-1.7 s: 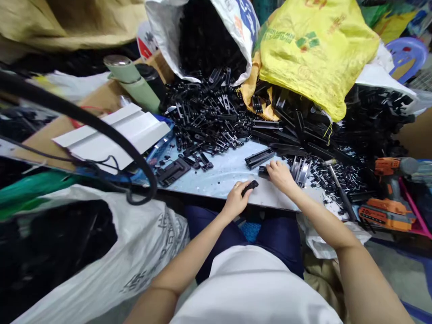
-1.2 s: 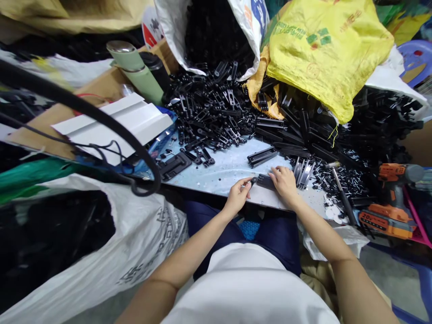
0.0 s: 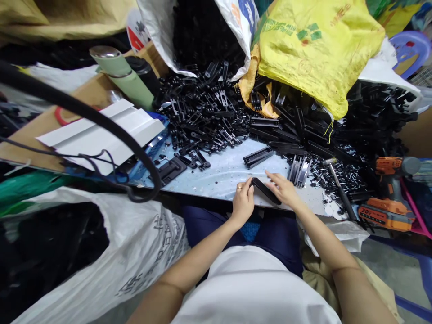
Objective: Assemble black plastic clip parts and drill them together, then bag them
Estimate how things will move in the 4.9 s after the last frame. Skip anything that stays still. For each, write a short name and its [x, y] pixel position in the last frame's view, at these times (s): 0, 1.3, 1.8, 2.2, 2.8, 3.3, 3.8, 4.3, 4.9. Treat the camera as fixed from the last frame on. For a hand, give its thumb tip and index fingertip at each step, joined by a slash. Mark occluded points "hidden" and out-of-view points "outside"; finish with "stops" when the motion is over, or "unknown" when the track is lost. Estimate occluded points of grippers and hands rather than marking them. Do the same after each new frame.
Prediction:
black plastic clip body: [266, 191] [267, 190] [255, 187] [260, 188] [257, 191] [271, 191] stops
black plastic clip lever: [249, 184] hidden [256, 202] stops
black forked plastic clip base: hidden [371, 114] [289, 173] [277, 204] [277, 199] [287, 203] [294, 202] stops
left hand: [251, 186]/[253, 175] [261, 191]/[265, 183] [286, 186]/[286, 184] [267, 191]/[271, 187] [275, 205]/[270, 192] [283, 160]/[285, 161] [252, 174]/[257, 173] [248, 185]/[254, 189] [254, 191]/[254, 184]
right hand: [268, 181]/[263, 171] [366, 110]/[372, 107] [296, 173]/[286, 158] [281, 205]/[285, 202] [279, 201]/[282, 198] [290, 203]/[290, 198] [312, 171]/[310, 169] [292, 184]/[291, 184] [289, 193]/[284, 192]

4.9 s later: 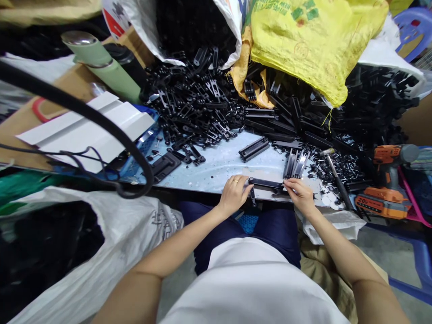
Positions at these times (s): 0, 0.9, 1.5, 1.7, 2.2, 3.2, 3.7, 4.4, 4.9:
black plastic clip body: [266, 184] [267, 183] [264, 245] [261, 244] [248, 184] [249, 142] stops
black forked plastic clip base: [290, 193] [288, 193] [288, 255] [288, 254] [266, 187] hidden hidden hidden hidden
black plastic clip body: [254, 149] [254, 149] [254, 149] [254, 149] [252, 150] [278, 173] [273, 176] [267, 172] [258, 187]
black plastic clip lever: hidden hidden hidden hidden hidden [196, 152] [261, 167] [260, 169] hidden
left hand: [250, 184]/[251, 178] [274, 197]/[275, 182] [263, 226]/[260, 232] [249, 237]/[267, 235] [265, 199]/[262, 175] [200, 149]/[195, 149] [261, 169]/[265, 161] [259, 169]/[264, 156] [252, 184]/[261, 172]
right hand: [286, 185]/[281, 184] [284, 196]/[289, 191] [298, 239]/[291, 240] [290, 234]/[270, 226] [253, 156]/[245, 147] [272, 165]/[273, 160] [273, 165]/[264, 155] [263, 177]/[263, 156] [331, 125]/[332, 120]

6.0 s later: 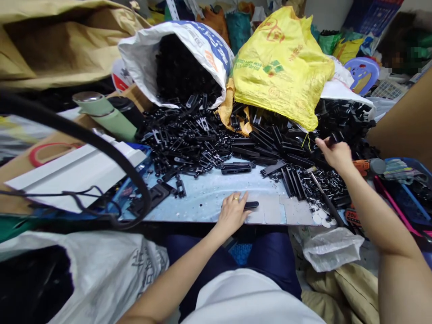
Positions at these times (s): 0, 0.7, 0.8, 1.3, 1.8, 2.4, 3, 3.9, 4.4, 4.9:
black plastic clip body: [246, 205] [239, 205] [239, 204] [235, 208] [237, 206] [252, 203] [252, 203] [253, 205] [252, 220] [252, 252]
black forked plastic clip base: [332, 140] [263, 217] [264, 215] [260, 211] [260, 209] [277, 210] [277, 210] [278, 211] [272, 222] [270, 249]
left hand: [249, 208]/[250, 194] [259, 213]/[255, 194] [261, 215]/[256, 196] [254, 217]/[252, 203] [258, 216]/[255, 203] [262, 178]/[267, 178] [230, 197]/[235, 197] [252, 212]/[254, 200] [258, 216]/[249, 215] [236, 262]/[260, 224]
right hand: [313, 141]/[315, 148] [265, 222]/[268, 216] [267, 219]/[271, 214] [266, 212]/[266, 209] [266, 211]/[269, 207] [317, 175]/[315, 172] [307, 170]/[305, 167] [265, 214]/[261, 205] [273, 225]/[280, 220] [262, 216]/[246, 201]

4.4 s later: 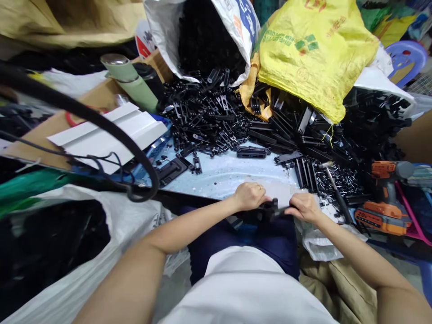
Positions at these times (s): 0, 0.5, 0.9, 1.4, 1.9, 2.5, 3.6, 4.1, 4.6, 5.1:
black plastic clip body: [265, 206] [270, 235] [254, 151] stops
black forked plastic clip base: [284, 211] [286, 235] hidden hidden hidden hidden hidden hidden hidden hidden
black plastic clip body: hidden hidden hidden [254, 184] [277, 180] [273, 187] [267, 190] [272, 180] [265, 178] [267, 192]
black plastic clip lever: hidden hidden hidden hidden [243, 179] [242, 184] [258, 179] [261, 179] hidden hidden
left hand: [273, 203]/[262, 200] [255, 241]/[277, 210] [267, 161]/[266, 148] [222, 145]/[229, 145] [239, 184]/[240, 181] [241, 183]/[241, 185] [259, 185]/[259, 178] [261, 183]/[265, 173] [259, 180]/[261, 167] [259, 191]/[270, 187]
right hand: [286, 213]/[292, 210] [279, 203]/[265, 187] [281, 147]/[280, 148] [259, 183]/[260, 182] [276, 183]/[276, 171] [267, 194]/[267, 181] [265, 176]/[262, 171] [265, 183]/[262, 168] [262, 183]/[260, 166] [342, 134]/[343, 142]

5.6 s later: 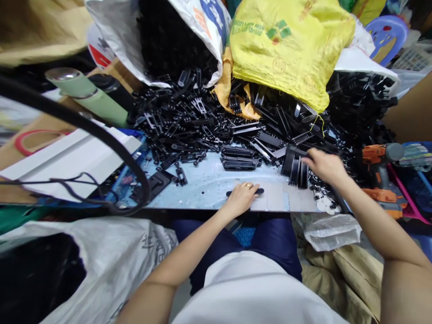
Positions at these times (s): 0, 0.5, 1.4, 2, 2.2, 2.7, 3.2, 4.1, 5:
black plastic clip body: [245, 192] [242, 195] [258, 192] [258, 192] [258, 192] [261, 194] [260, 251] [258, 222] [234, 143]
black forked plastic clip base: [301, 155] [269, 201] [283, 200] [283, 200] [283, 200] [287, 199] [287, 256] [276, 217] hidden
black plastic clip lever: hidden hidden hidden hidden hidden hidden hidden [182, 156] [167, 170]
left hand: [253, 194]/[257, 187] [265, 210]/[261, 192] [280, 167]/[280, 168] [239, 183]/[237, 187] [244, 186]/[240, 188] [260, 200]/[262, 188] [254, 233]/[258, 231] [245, 236]/[261, 197] [178, 175]/[182, 173]
right hand: [302, 162]/[306, 160] [269, 205]/[273, 200] [304, 188]/[301, 184] [287, 186]/[287, 186] [273, 190]/[275, 194] [271, 198]/[269, 195] [290, 235]/[285, 235] [240, 197]/[239, 173] [255, 176]/[255, 168]

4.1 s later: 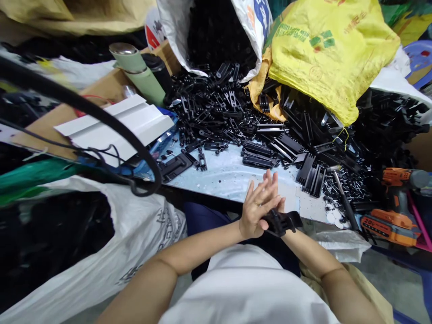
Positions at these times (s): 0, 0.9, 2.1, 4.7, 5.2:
black plastic clip body: [275, 221] [259, 143] stops
black plastic clip body: hidden [276, 173] [276, 188] [267, 194] [267, 194]
black plastic clip lever: [215, 146] [196, 155] [267, 180] [257, 200] [257, 200]
left hand: [265, 232]/[281, 198] [202, 162]/[204, 161] [264, 183]/[269, 173] [254, 191]/[247, 177] [249, 194]/[248, 180]
right hand: [260, 194]/[260, 172] [274, 177]/[274, 170] [272, 188]/[269, 170] unknown

